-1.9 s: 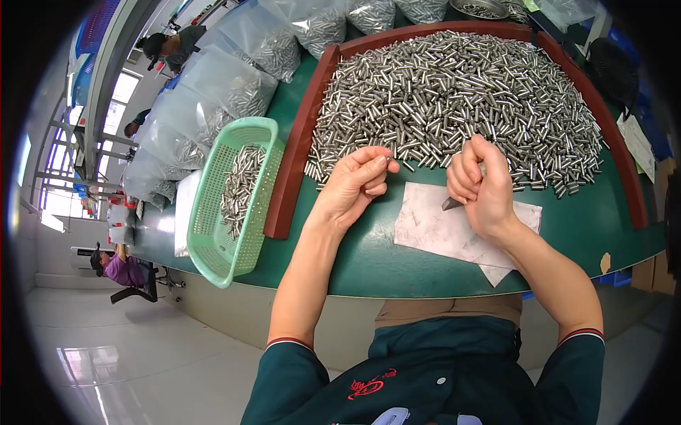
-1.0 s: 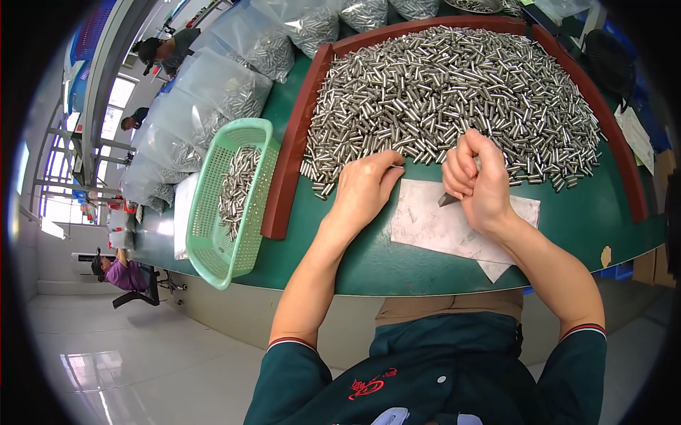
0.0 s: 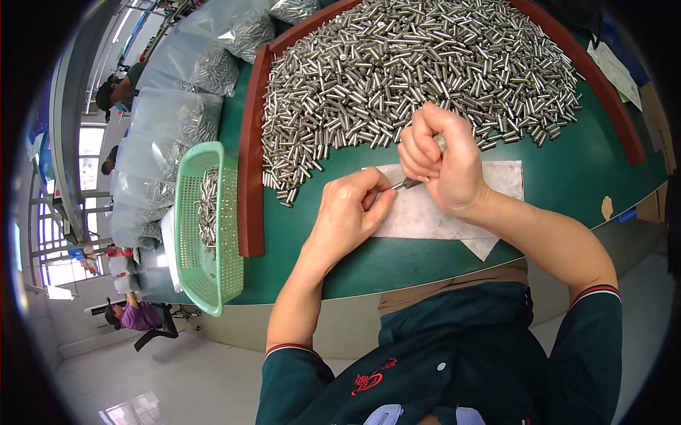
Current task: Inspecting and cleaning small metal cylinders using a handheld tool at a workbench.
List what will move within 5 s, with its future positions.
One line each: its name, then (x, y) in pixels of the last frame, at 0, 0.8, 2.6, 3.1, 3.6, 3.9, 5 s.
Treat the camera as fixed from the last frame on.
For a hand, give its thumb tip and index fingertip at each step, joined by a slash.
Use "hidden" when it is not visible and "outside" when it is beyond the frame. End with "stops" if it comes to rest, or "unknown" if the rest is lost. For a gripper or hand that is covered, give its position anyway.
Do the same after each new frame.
small metal cylinder: (396, 187) (349, 156) hidden hidden hidden hidden hidden
small metal cylinder: hidden hidden (357, 174) (352, 175) (358, 161) (364, 166) (397, 187)
left hand: (386, 195)/(377, 194) (349, 159)/(357, 160) (350, 180)/(337, 175) (346, 163)/(344, 165) (348, 163)/(361, 158) (357, 166)/(366, 166) (389, 192)/(379, 191)

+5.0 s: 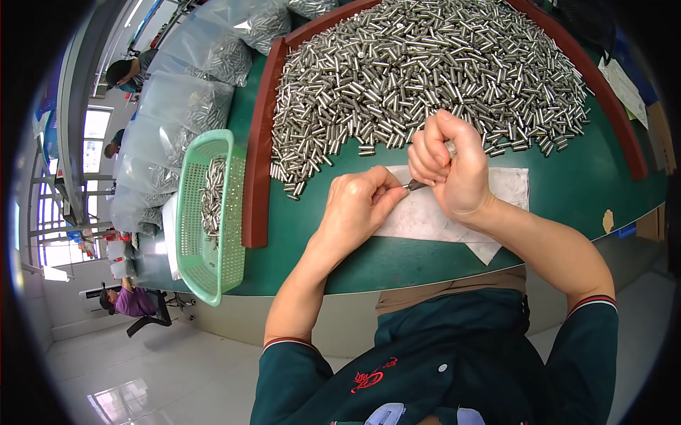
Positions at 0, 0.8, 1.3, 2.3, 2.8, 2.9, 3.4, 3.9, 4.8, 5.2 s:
gray pointed deburring tool: hidden (411, 186) (421, 179) stops
small metal cylinder: (405, 187) (406, 187) (326, 173) hidden hidden hidden hidden hidden hidden hidden
small metal cylinder: hidden hidden hidden (350, 151) (361, 150) (361, 149) (369, 156) hidden hidden hidden
left hand: (397, 191)/(387, 190) (401, 190)/(388, 190) (322, 139)/(329, 149) (336, 147)/(337, 149) (352, 153)/(360, 150) (354, 154)/(360, 150) (365, 154)/(367, 159) (352, 144)/(350, 146) (336, 146)/(338, 149) (338, 140)/(340, 146)

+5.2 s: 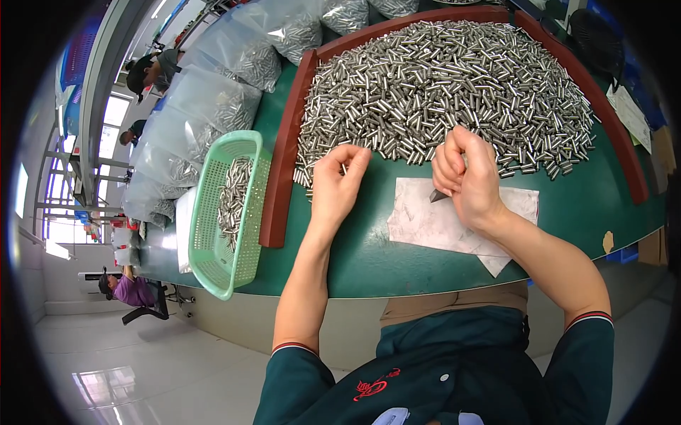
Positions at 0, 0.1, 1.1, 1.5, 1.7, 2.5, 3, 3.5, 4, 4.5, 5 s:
small metal cylinder: hidden hidden (386, 173) (419, 197) (422, 198) (422, 198) (422, 197) (348, 162) hidden hidden hidden
left hand: (362, 154)/(363, 159) (371, 159)/(371, 154) (385, 177)/(383, 174) (414, 200)/(406, 197) (415, 201)/(404, 199) (415, 201)/(405, 201) (414, 200)/(409, 197) (339, 153)/(344, 161) (388, 159)/(375, 156) (412, 196)/(417, 189) (416, 203)/(410, 199)
right hand: (453, 130)/(463, 169) (453, 130)/(462, 169) (452, 129)/(462, 169) (461, 132)/(468, 171) (461, 138)/(467, 172) (451, 136)/(456, 177) (439, 143)/(447, 183) (465, 131)/(471, 167) (460, 135)/(467, 170) (473, 126)/(477, 160) (462, 128)/(469, 168)

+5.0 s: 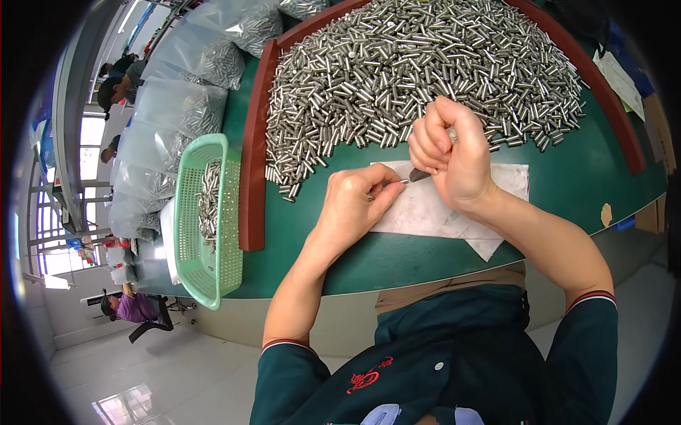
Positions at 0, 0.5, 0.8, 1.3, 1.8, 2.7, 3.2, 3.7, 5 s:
small metal cylinder: hidden hidden hidden hidden hidden (400, 181) (399, 182) (386, 168) hidden
left hand: (394, 188)/(388, 184) (395, 188)/(387, 187) (395, 189)/(386, 188) (392, 185)/(386, 185) (308, 138)/(322, 142) (385, 187)/(382, 185) (386, 189)/(383, 187) (371, 175)/(369, 176) (240, 147)/(236, 144)
right hand: (435, 102)/(448, 146) (432, 107)/(445, 149) (431, 108)/(443, 154) (422, 118)/(435, 162) (428, 112)/(442, 149) (438, 105)/(447, 149) (432, 108)/(442, 156) (422, 120)/(433, 165) unknown

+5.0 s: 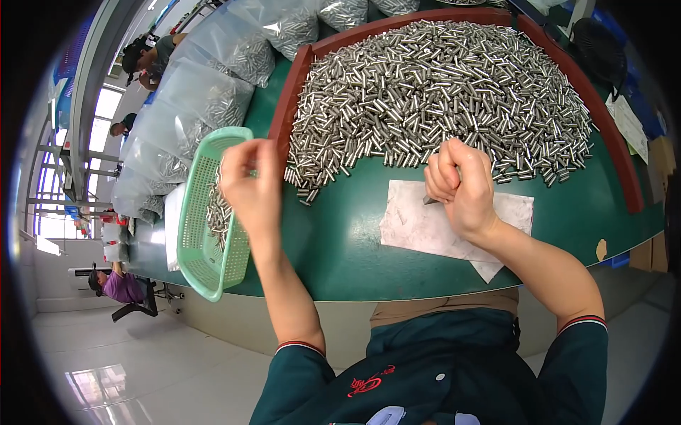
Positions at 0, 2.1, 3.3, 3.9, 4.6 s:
left hand: (266, 146)/(261, 142) (386, 162)/(391, 158) (369, 157)/(369, 150) (405, 204)/(399, 204) unknown

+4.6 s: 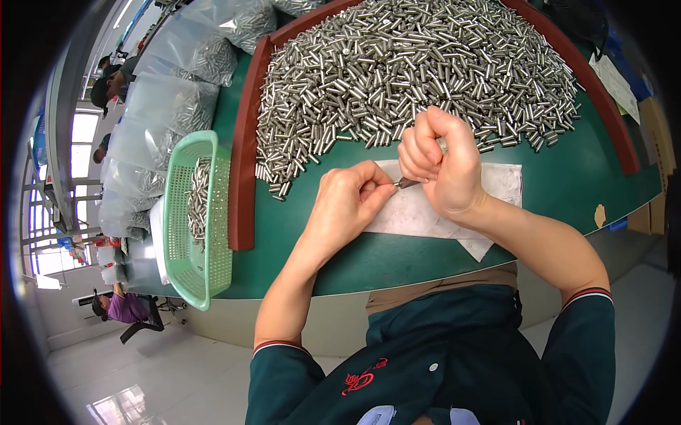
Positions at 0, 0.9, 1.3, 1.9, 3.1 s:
gray pointed deburring tool: (410, 181) (412, 186) (413, 188) (422, 167) (410, 177)
right hand: (428, 109)/(438, 156) (402, 145)/(410, 179) (414, 107)/(430, 152) (441, 95)/(455, 140) (427, 110)/(439, 159)

